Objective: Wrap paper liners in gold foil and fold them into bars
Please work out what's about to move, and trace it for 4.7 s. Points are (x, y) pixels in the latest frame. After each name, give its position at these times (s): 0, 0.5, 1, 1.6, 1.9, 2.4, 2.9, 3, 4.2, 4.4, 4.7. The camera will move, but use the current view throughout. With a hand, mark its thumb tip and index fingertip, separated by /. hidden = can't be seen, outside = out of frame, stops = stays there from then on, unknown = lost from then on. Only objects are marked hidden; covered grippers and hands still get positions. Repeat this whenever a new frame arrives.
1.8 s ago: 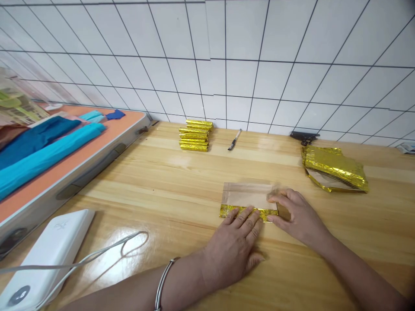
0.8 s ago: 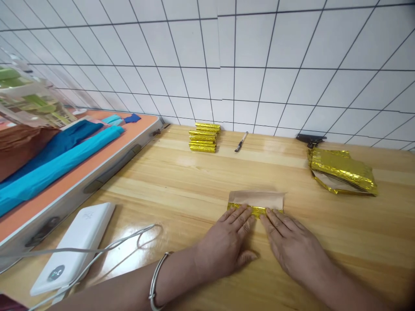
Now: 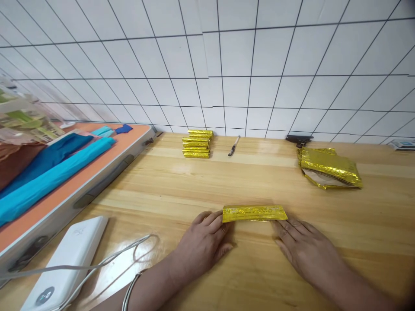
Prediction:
gold foil sheet with paper liner: (254, 213) (253, 219) (255, 218) (255, 202) (251, 202) (257, 206) (252, 207) (252, 207) (249, 221) stops
left hand: (232, 246)/(236, 223) (226, 234)/(230, 226) (221, 233)/(225, 231) (236, 214)/(230, 214) (229, 209)/(222, 208) (254, 247)/(255, 215) (246, 228)/(246, 222) (246, 227)/(246, 220) (237, 225)/(244, 213) (236, 227)/(245, 209) (237, 261)/(244, 213)
right hand: (280, 238)/(273, 223) (285, 238)/(278, 229) (289, 239)/(277, 224) (279, 193)/(279, 188) (265, 189)/(259, 179) (265, 221)/(260, 203) (280, 209)/(280, 184) (279, 200)/(268, 179) (265, 225)/(252, 208) (266, 229)/(253, 207) (272, 255)/(258, 211)

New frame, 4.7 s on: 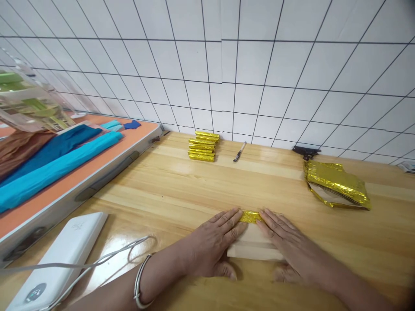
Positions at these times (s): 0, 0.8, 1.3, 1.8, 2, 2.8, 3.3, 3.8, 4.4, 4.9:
gold foil sheet with paper liner: (252, 233) (255, 229) (253, 227) (256, 227) (258, 227) (257, 227) (260, 229) (258, 229) (253, 239) (252, 241)
left hand: (238, 278)/(248, 226) (238, 250)/(245, 233) (240, 228)/(236, 236) (240, 227)/(235, 229) (241, 228)/(246, 219) (244, 240)/(252, 227) (258, 276)/(259, 230) (256, 293)/(258, 234) outside/(259, 250) outside/(260, 255)
right hand: (275, 275)/(262, 225) (281, 251)/(270, 239) (277, 234)/(277, 240) (275, 233)/(276, 233) (275, 233)/(274, 225) (277, 237)/(267, 227) (275, 239)/(266, 227) (269, 274)/(262, 235) (260, 228)/(254, 221) (251, 221)/(238, 206)

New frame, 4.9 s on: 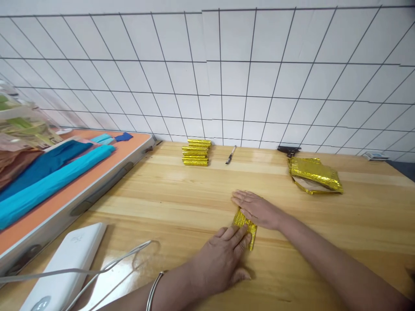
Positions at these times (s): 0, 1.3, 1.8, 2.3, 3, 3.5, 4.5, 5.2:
gold foil sheet with paper liner: (246, 227) (245, 205) (244, 201) (242, 206) (247, 209) stops
left hand: (253, 279)/(254, 237) (265, 270)/(256, 222) (265, 272)/(254, 222) (263, 274)/(255, 226) (255, 230)/(258, 206) (257, 258)/(260, 215) (266, 277)/(262, 222) unknown
right hand: (244, 211)/(232, 200) (235, 182)/(231, 171) (236, 211)/(229, 193) (230, 187)/(225, 174) (231, 187)/(226, 174) (230, 186)/(225, 174) (236, 185)/(234, 173) (233, 179)/(231, 167)

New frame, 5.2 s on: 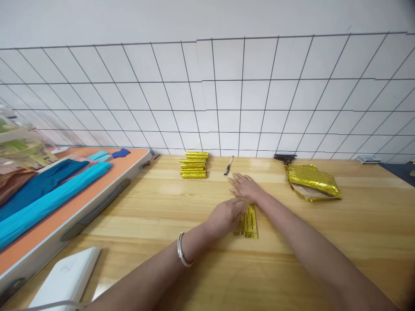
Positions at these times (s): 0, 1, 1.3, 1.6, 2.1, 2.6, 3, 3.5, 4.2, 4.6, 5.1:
gold foil sheet with paper liner: (247, 219) (245, 212) (244, 211) (242, 212) (238, 212) (242, 222) (242, 223) (243, 223) (244, 218) (244, 214) (247, 216)
right hand: (232, 191)/(230, 179) (230, 187)/(228, 177) (230, 180)/(233, 178) (239, 175)/(239, 176) (239, 217)/(230, 200) (235, 212)/(229, 194) unknown

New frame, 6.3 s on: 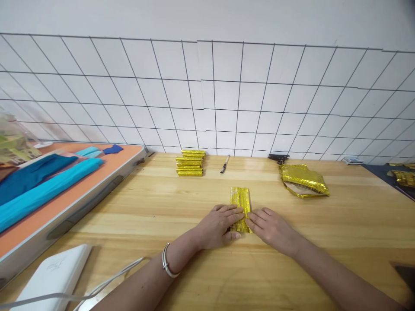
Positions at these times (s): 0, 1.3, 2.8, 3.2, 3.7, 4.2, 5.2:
left hand: (241, 237)/(247, 217) (233, 222)/(238, 223) (231, 219)/(234, 218) (233, 221)/(247, 220) (235, 230)/(245, 224) (256, 252)/(246, 231) (275, 273)/(253, 241)
right hand: (256, 225)/(247, 224) (251, 225)/(247, 224) (249, 221)/(251, 221) (249, 221)/(251, 221) (253, 219)/(250, 216) (254, 219)/(252, 220) (253, 195)/(248, 192)

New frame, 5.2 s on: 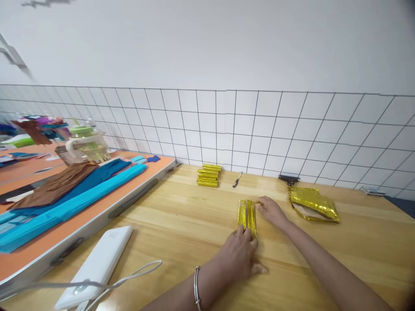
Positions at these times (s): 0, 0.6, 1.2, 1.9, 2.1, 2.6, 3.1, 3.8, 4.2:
gold foil sheet with paper liner: (247, 217) (247, 225) (245, 226) (243, 225) (243, 225) (243, 225) (242, 224) (242, 223) (240, 220)
left hand: (270, 275)/(255, 247) (236, 217)/(233, 219) (236, 211)/(235, 212) (237, 231)/(238, 214) (240, 231)/(241, 213) (241, 234)/(243, 217) (240, 245)/(242, 216) (240, 245)/(244, 221) (239, 241)/(239, 241)
right hand: (259, 208)/(255, 205) (265, 239)/(260, 232) (253, 215)/(241, 208) (249, 229)/(242, 212) (248, 231)/(243, 212) (249, 231)/(243, 212) (251, 238)/(244, 215) (255, 244)/(247, 229) (257, 238)/(250, 235)

